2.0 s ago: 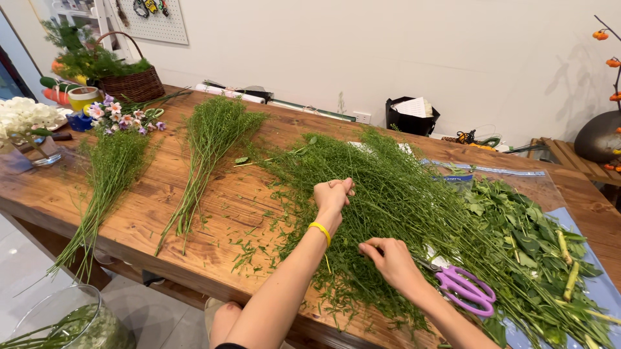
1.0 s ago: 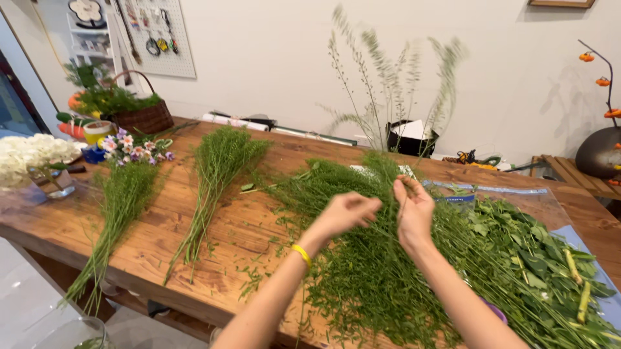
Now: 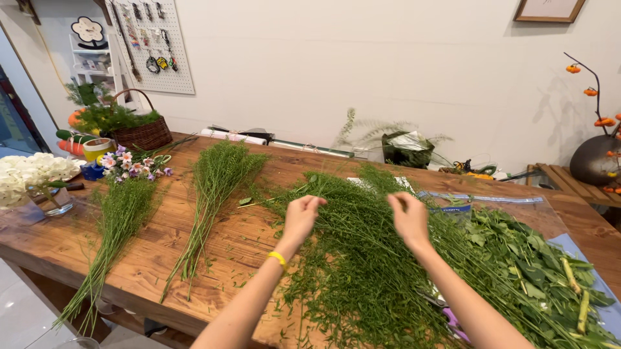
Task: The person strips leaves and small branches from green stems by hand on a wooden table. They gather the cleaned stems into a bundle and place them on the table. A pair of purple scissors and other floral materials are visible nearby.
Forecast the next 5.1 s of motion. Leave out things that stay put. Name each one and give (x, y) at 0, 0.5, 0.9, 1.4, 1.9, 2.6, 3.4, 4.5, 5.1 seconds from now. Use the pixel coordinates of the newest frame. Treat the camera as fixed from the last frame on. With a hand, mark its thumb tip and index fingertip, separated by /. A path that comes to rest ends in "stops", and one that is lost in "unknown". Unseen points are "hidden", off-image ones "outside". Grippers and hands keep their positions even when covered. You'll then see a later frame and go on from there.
wispy branched green stem: (354, 170) (341, 150) (352, 174) (338, 165) (319, 173) (263, 162) (301, 149) (301, 126) (290, 143)
left hand: (317, 202)/(327, 205) (302, 202)/(310, 211) (300, 212)/(308, 222) (318, 217)/(326, 231) (316, 210)/(326, 219) (284, 176)/(295, 184) (307, 177)/(314, 189) (285, 161)/(290, 167) (253, 186)/(260, 198)
right hand: (387, 199)/(385, 199) (360, 177)/(361, 167) (360, 177)/(358, 179) (319, 218)/(316, 217) (323, 224)/(317, 223) (348, 290)/(360, 302) (313, 256)/(328, 263) (374, 233)/(386, 243) (358, 209)/(349, 208)

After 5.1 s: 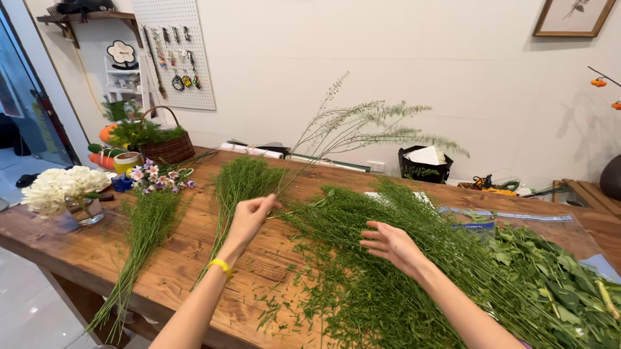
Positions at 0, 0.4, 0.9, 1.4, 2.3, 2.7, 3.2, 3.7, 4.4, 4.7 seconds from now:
wispy branched green stem: (310, 160) (296, 166) (313, 190) (315, 201) (210, 153) (230, 205) hidden hidden hidden hidden
bundle of cleaned green stems: (238, 194) (238, 194) (238, 194) (238, 194) (238, 194) (238, 194) (238, 194) (223, 188) (224, 202) (224, 202)
left hand: (274, 201)/(281, 212) (239, 222)/(250, 234) (238, 234)/(246, 248) (240, 238)/(246, 252) (211, 187)/(211, 178) (217, 249)/(219, 240) (229, 246)/(190, 245) (209, 229)/(205, 234) (230, 249)/(202, 224) (318, 303)/(308, 288)
right hand: (376, 224)/(367, 223) (379, 205)/(376, 196) (376, 185)/(381, 171) (388, 185)/(386, 191) (352, 291)/(356, 280) (349, 293)/(358, 282) (340, 292)/(356, 269) (338, 293)/(356, 270) (335, 288)/(355, 282) (344, 290)/(349, 278)

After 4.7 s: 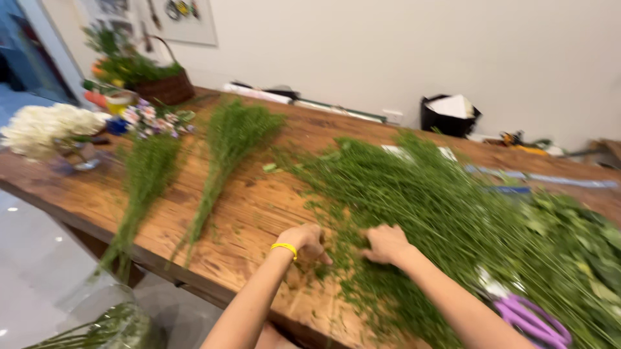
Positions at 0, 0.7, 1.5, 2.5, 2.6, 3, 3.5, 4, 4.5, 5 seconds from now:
bushy branched green stem: hidden hidden (429, 116) (384, 172) (381, 166) (430, 158) (329, 164) (316, 159) (332, 148) (312, 144)
left hand: (332, 266)/(321, 248) (330, 272)/(325, 243) (343, 224)/(340, 218) (411, 219)/(416, 217) (407, 220)/(414, 213) (340, 224)/(318, 214) (381, 180)/(386, 189) (355, 179)/(360, 189) (370, 176)/(376, 192) (350, 170)/(352, 182)
right hand: (360, 253)/(365, 240) (381, 256)/(377, 248) (434, 211)/(428, 207) (401, 216)/(408, 224) (398, 213)/(397, 216) (439, 188)/(430, 188) (396, 217)/(393, 226) (472, 250)/(508, 257) (407, 264)/(404, 273) (442, 263)/(433, 248)

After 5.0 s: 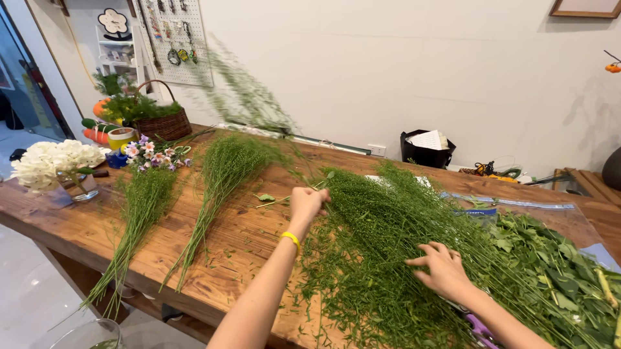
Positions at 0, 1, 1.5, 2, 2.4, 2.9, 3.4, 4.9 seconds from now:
bushy branched green stem: (296, 170) (318, 261) (323, 250) (354, 257) (411, 265) (360, 270) (327, 270) (327, 270)
left hand: (329, 192)/(330, 202) (356, 232)/(361, 227) (346, 225)/(358, 234) (374, 228)/(382, 236) (373, 231)/(380, 239) (325, 217)/(329, 223) (334, 276)/(339, 274) (367, 179)/(368, 185)
right hand: (414, 277)/(406, 264) (386, 248)/(382, 259) (357, 249)/(354, 259) (383, 254)/(379, 261) (391, 279)/(392, 294) (410, 302)/(415, 296) (361, 295)/(360, 280) (357, 209)/(354, 200)

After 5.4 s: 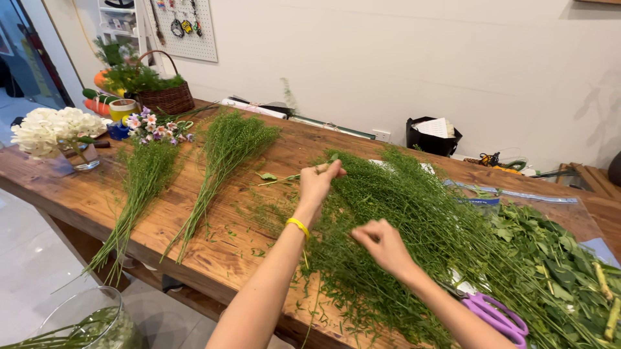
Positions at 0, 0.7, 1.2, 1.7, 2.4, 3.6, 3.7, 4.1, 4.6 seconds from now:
thin green sprig: (310, 150) (334, 157) (336, 159) (327, 170) (354, 218) (328, 193) (332, 194) (332, 198) (328, 177)
left hand: (341, 165)/(345, 173) (347, 179)/(354, 183) (346, 177)/(355, 182) (330, 180)/(338, 187) (364, 223)/(359, 223) (328, 194)/(339, 214) (337, 194)/(345, 214) (288, 170)/(315, 176) (335, 180)/(340, 167)
right hand: (354, 233)/(349, 237) (360, 217)/(358, 215) (344, 229)/(349, 221) (377, 254)/(368, 247) (365, 229)/(358, 231) (448, 201)/(463, 179) (422, 207)/(428, 189) (342, 226)/(336, 226) (352, 239)/(346, 229)

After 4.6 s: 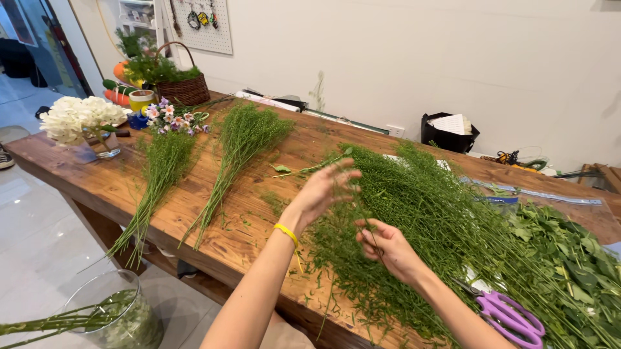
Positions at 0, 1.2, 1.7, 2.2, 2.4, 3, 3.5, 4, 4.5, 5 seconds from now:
bushy branched green stem: (338, 244) (338, 244) (338, 244) (338, 244) (351, 251) hidden hidden hidden hidden hidden
thin green sprig: (342, 170) (316, 174) hidden hidden hidden hidden (399, 156) (345, 156) (338, 156) (371, 191)
left hand: (349, 173)/(354, 160) (315, 170)/(323, 176) (336, 233)/(348, 210) (339, 198)/(343, 193) (333, 184)/(329, 171) (362, 221)/(363, 218) (363, 184)/(359, 171) (375, 168)/(374, 171) (368, 172)/(367, 179) (370, 191)/(366, 191)
right hand: (364, 232)/(358, 222) (355, 241)/(348, 251) (370, 250)/(378, 259) (375, 270)/(377, 246) (389, 249)/(385, 259) (404, 241)/(415, 206) (394, 219)/(391, 199) (380, 214)/(373, 206) (365, 205)/(356, 207) (392, 234)/(386, 226)

